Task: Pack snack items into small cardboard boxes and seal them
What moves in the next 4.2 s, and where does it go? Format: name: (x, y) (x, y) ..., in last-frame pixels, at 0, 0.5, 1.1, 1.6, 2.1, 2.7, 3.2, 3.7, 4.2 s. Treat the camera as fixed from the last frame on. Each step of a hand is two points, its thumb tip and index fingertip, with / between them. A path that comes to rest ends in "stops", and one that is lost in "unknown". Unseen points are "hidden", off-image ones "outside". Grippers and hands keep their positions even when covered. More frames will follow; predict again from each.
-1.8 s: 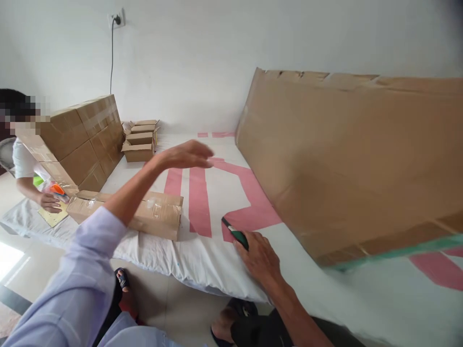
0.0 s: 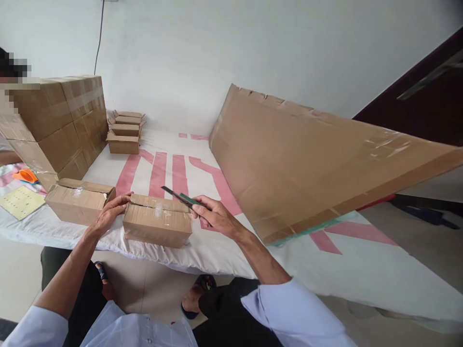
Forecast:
green utility knife: (188, 200) (162, 200) (205, 200) (240, 200) (251, 198) (163, 200) (154, 193) (216, 185) (212, 218)
small taped cardboard box: (158, 221) (157, 221) (158, 215) (149, 206) (148, 206) (153, 217) (152, 217) (154, 211) (155, 212)
left hand: (131, 205)/(133, 203) (132, 209)/(132, 205) (131, 204)/(129, 195) (121, 204)/(120, 193) (126, 203)/(120, 194) (130, 216)/(129, 204) (130, 213)/(131, 200) (129, 211)/(130, 192) (131, 228)/(131, 187)
right hand: (191, 204)/(190, 210) (171, 206)/(170, 211) (166, 196)/(176, 195) (188, 198)/(196, 202) (226, 201)/(226, 204) (168, 205)/(164, 207) (163, 197)/(165, 200) (208, 191)/(209, 195) (209, 222)/(207, 215)

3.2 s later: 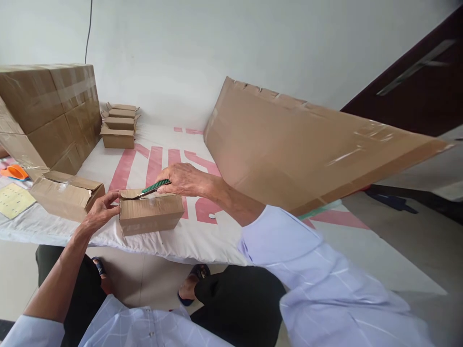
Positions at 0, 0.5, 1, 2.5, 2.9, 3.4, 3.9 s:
green utility knife: (156, 186) (216, 177) (208, 211) (227, 214) stops
red and clear snack bag: hidden (157, 202) (157, 202) (157, 202) (151, 207) (162, 199) (176, 161)
left hand: (128, 209)/(128, 195) (127, 206)/(126, 188) (128, 223)/(127, 183) (107, 201)/(111, 189) (120, 203)/(122, 200) (126, 211)/(116, 179) (131, 175)/(108, 148)
right hand: (160, 191)/(163, 195) (205, 184)/(206, 188) (204, 215)/(203, 208) (184, 206)/(170, 205) (160, 212)/(166, 211) (171, 187)/(169, 193) (189, 156)/(181, 160)

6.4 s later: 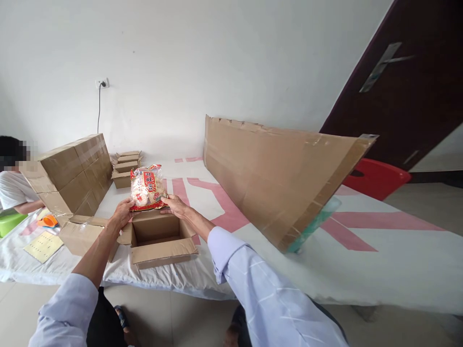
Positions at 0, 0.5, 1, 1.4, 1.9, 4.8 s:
green utility knife: (207, 230) (207, 230) (207, 230) (207, 230) hidden (220, 230)
small taped cardboard box: (160, 237) (160, 237) (162, 238) (165, 215) (122, 199) (126, 186)
red and clear snack bag: (148, 188) (149, 184) (160, 176) (153, 179) (132, 180) (143, 181)
left hand: (139, 199)/(137, 199) (143, 204)/(142, 200) (156, 264)/(158, 257) (143, 227)/(144, 231) (110, 211)/(111, 212) (118, 199)/(113, 200)
right hand: (158, 198)/(159, 197) (162, 196)/(160, 195) (172, 183)/(173, 185) (168, 187)/(170, 189) (141, 181)/(140, 179) (216, 239)/(218, 240)

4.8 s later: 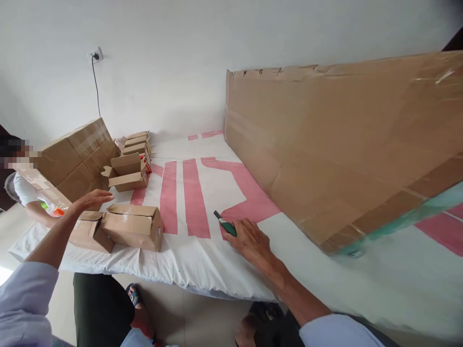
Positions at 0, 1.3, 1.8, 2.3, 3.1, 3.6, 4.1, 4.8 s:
green utility knife: (227, 227) (211, 219) (156, 216) (153, 219) (150, 215) (155, 210) hidden hidden
small taped cardboard box: (134, 227) (156, 237) (158, 238) (157, 237) (154, 238) (153, 237) (153, 234) (157, 229)
left hand: (114, 193)/(110, 194) (130, 233)/(128, 223) (125, 223)/(127, 222) (130, 227)/(130, 229) (126, 224)/(132, 222) (130, 232)/(138, 221) (130, 235)/(137, 218) (133, 247)/(138, 208)
right hand: (227, 230)/(231, 231) (210, 217)/(215, 225) (157, 222)/(156, 221) (157, 224)/(153, 224) (154, 219)/(151, 220) (159, 214)/(161, 218) unknown

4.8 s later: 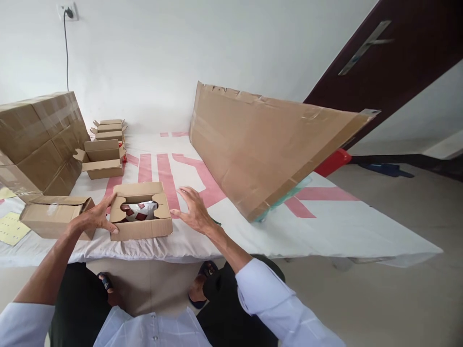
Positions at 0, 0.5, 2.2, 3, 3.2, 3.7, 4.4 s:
white Super Meal snack packet: (140, 209) (140, 209) (128, 183) (122, 174) (120, 164) (127, 173) (129, 177)
left hand: (118, 230)/(120, 194) (118, 237)/(121, 205) (117, 183)/(114, 189) (112, 163)/(109, 163) (107, 167)/(103, 164) (121, 183)/(117, 180) (123, 189)/(120, 184)
right hand: (174, 209)/(174, 191) (151, 219)/(146, 204) (143, 158)/(145, 160) (131, 160)/(130, 157) (135, 167)/(133, 168) (136, 174)/(139, 172) (137, 176)/(138, 172)

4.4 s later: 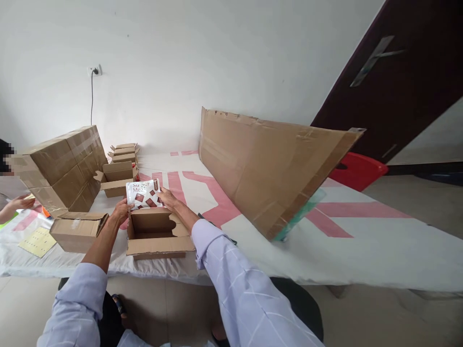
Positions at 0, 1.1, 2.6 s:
small taped cardboard box: (158, 232) (158, 232) (119, 200)
white Super Meal snack packet: (144, 194) (148, 184) (138, 195)
left hand: (138, 205)/(136, 200) (132, 202)/(132, 195) (103, 210)/(107, 210)
right hand: (150, 193)/(152, 189) (160, 189)/(158, 182) (136, 199)/(134, 199)

